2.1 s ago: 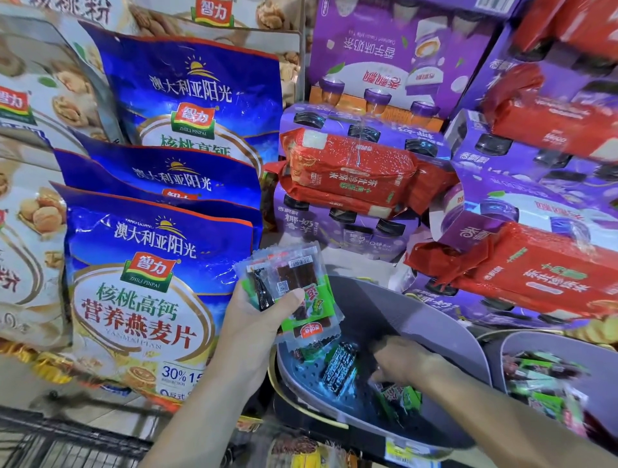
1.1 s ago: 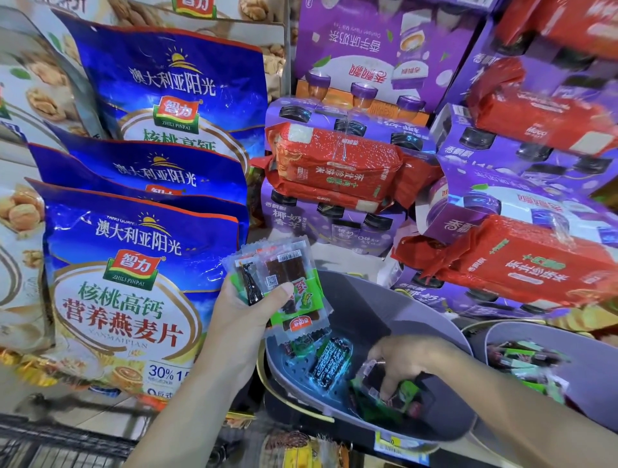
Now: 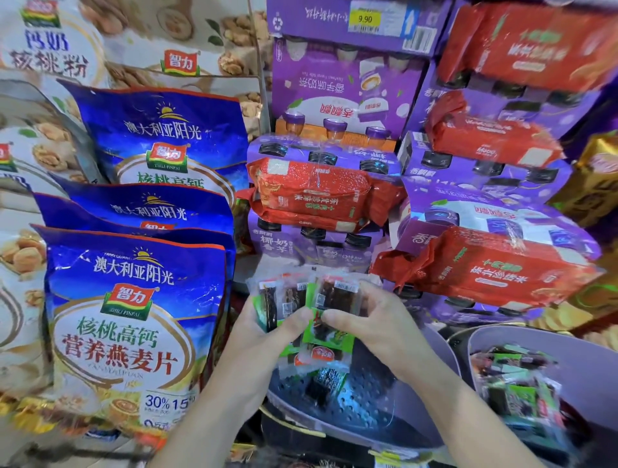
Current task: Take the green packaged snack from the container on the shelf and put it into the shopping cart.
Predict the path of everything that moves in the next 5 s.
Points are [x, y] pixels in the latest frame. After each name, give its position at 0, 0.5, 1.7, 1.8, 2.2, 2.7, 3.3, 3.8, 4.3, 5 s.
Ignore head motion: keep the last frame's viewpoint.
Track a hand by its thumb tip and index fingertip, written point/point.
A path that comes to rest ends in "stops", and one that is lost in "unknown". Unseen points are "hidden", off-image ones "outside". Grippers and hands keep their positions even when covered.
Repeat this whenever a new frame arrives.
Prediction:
bunch of green snack packets: [285, 307] [248, 299] [250, 298] [251, 299] [252, 299] [250, 306] [171, 462] hidden hidden outside
green snack packet: [333, 314] [275, 304] [272, 302] [272, 303] [273, 303] [271, 310] [212, 458] hidden hidden outside
small bunch of green snack packets: [321, 384] [321, 384] [299, 368] [297, 367] [297, 368] [313, 363] [340, 378] outside hidden outside
left hand: [316, 310]/[290, 278] [266, 306]/[250, 281] [266, 300]/[247, 277] [266, 301]/[248, 277] [267, 301]/[249, 278] [264, 308]/[243, 284] outside/[141, 416] unknown
right hand: [323, 312]/[327, 293] [317, 317]/[317, 322] unknown

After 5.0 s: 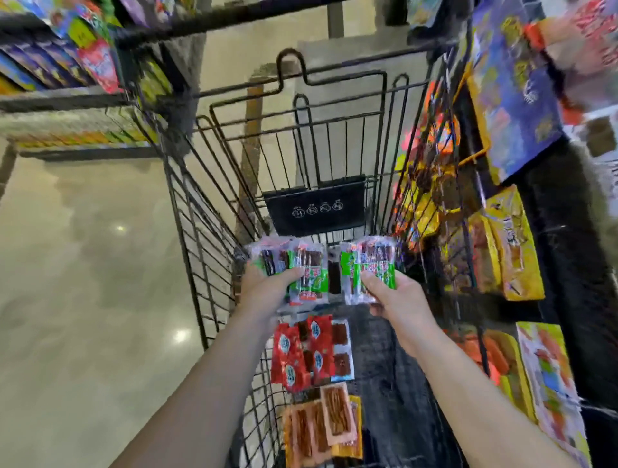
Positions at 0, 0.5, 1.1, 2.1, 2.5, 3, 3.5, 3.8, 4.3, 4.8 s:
bunch of green snack packets: [290, 268] [300, 258] [299, 262] [293, 286] [293, 286] hidden hidden hidden hidden hidden
green snack packet: [309, 271] [309, 257] [306, 261] hidden hidden hidden hidden hidden hidden hidden
small bunch of green snack packets: [368, 268] [334, 258] [340, 260] outside hidden hidden hidden hidden hidden hidden
left hand: [307, 270]/[269, 254] [320, 261]/[297, 252] [301, 265]/[280, 253] outside unknown
right hand: [361, 270]/[366, 276] [329, 266]/[338, 265] [348, 274]/[367, 262] outside unknown

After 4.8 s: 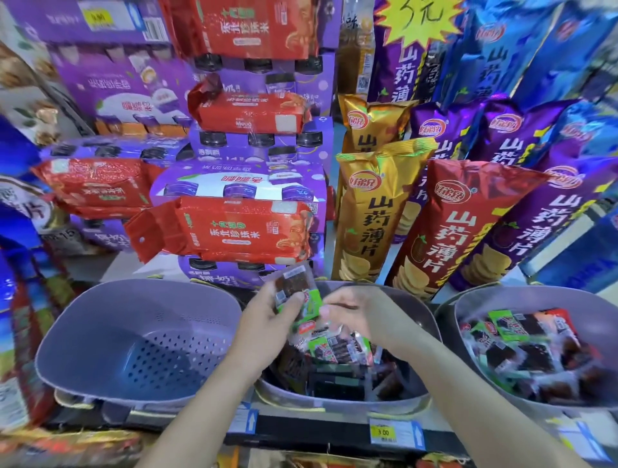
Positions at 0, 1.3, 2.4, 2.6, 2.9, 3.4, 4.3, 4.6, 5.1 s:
green snack packet: [297, 292] [271, 294] hidden hidden hidden hidden hidden hidden hidden
bunch of green snack packets: [338, 345] [325, 297] [268, 298] [267, 297] [266, 297] [288, 302] [255, 311] [257, 309] [283, 305]
teal-edged dark snack packet: hidden hidden [333, 346] [333, 350] [341, 315] [299, 305] [257, 308] [258, 307] hidden
green snack packet: hidden hidden [329, 320] [329, 320] hidden hidden [335, 321] [338, 284] [284, 301]
left hand: [301, 290]/[301, 280] [284, 283]/[279, 275] [272, 295]/[271, 279] [272, 295]/[268, 272] [273, 294]/[266, 275] [305, 292]/[304, 276] [266, 300]/[258, 285] [266, 298]/[258, 285] [292, 290]/[281, 274]
right hand: [319, 312]/[318, 312] [352, 292]/[354, 293] [346, 348]/[349, 342] [349, 358]/[352, 351] [359, 320]/[356, 323] [316, 309]/[310, 316] [350, 309]/[346, 305] [356, 290]/[349, 288] [318, 299]/[316, 303]

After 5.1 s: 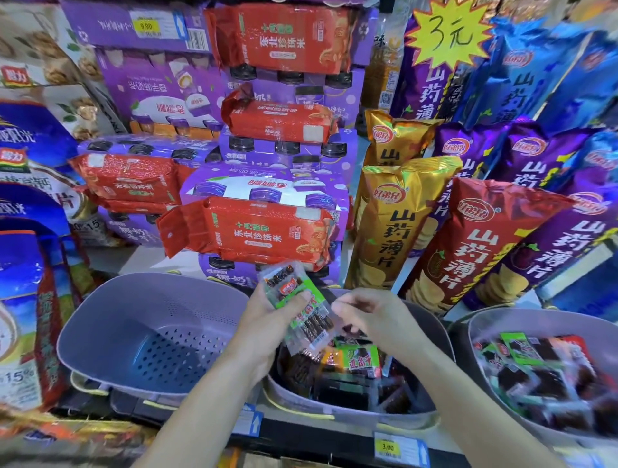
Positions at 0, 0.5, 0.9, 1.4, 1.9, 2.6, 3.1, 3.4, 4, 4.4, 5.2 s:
bunch of green snack packets: [299, 309] [282, 310] [276, 306] [247, 343] outside outside outside outside outside outside outside
green snack packet: [299, 305] [282, 308] [276, 305] [247, 342] outside outside outside outside outside hidden hidden
teal-edged dark snack packet: hidden [356, 333] [369, 306] [341, 313] [145, 404] outside outside outside outside outside outside
left hand: [309, 295]/[298, 279] [289, 298]/[279, 289] [283, 294]/[274, 284] [256, 326]/[239, 314] outside outside outside outside outside outside outside
right hand: [333, 305]/[331, 310] [354, 338]/[354, 321] [371, 313]/[361, 296] [344, 315]/[336, 304] [147, 410]/[128, 408] outside outside outside outside outside outside

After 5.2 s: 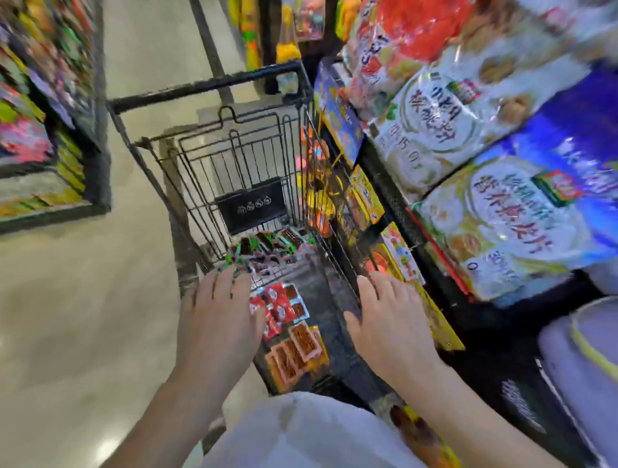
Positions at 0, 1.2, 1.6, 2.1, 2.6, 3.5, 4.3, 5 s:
left hand: [263, 308]/[243, 274] outside outside outside outside outside outside outside
right hand: [350, 324]/[367, 289] outside outside outside outside outside outside outside

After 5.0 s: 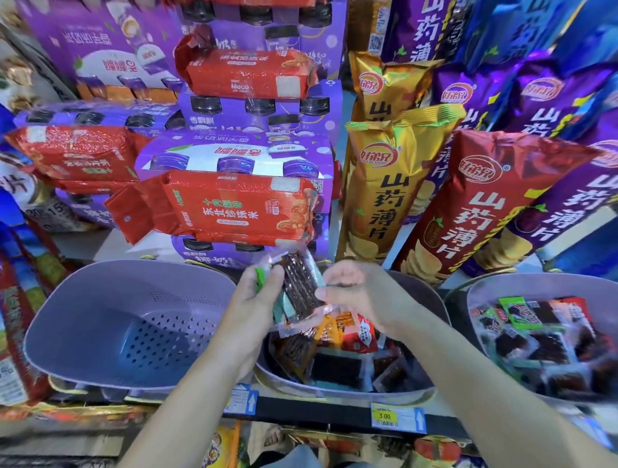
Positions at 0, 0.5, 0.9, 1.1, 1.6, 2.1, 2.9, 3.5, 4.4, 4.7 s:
green snack packet: [270, 287] [236, 285] [235, 286] [237, 285] [263, 285] [235, 287] [112, 368] hidden outside outside
teal-edged dark snack packet: [299, 285] [253, 287] [252, 287] [254, 288] [271, 284] [243, 288] [124, 368] hidden outside outside
teal-edged dark snack packet: hidden [335, 368] [344, 329] [354, 311] [301, 283] [270, 284] [165, 343] outside outside outside
teal-edged dark snack packet: hidden hidden [341, 364] [341, 364] [341, 364] [337, 364] [287, 306] outside outside outside
left hand: [282, 271]/[286, 268] [255, 275]/[247, 259] [253, 275]/[247, 262] [257, 274]/[249, 262] [293, 274]/[280, 261] [263, 279]/[249, 263] [150, 342]/[127, 319] outside outside outside
right hand: [315, 294]/[319, 286] [343, 373]/[338, 349] [356, 335]/[357, 335] [361, 317]/[372, 316] [302, 299]/[308, 282] [347, 371]/[347, 348] [291, 306]/[280, 299] outside outside outside

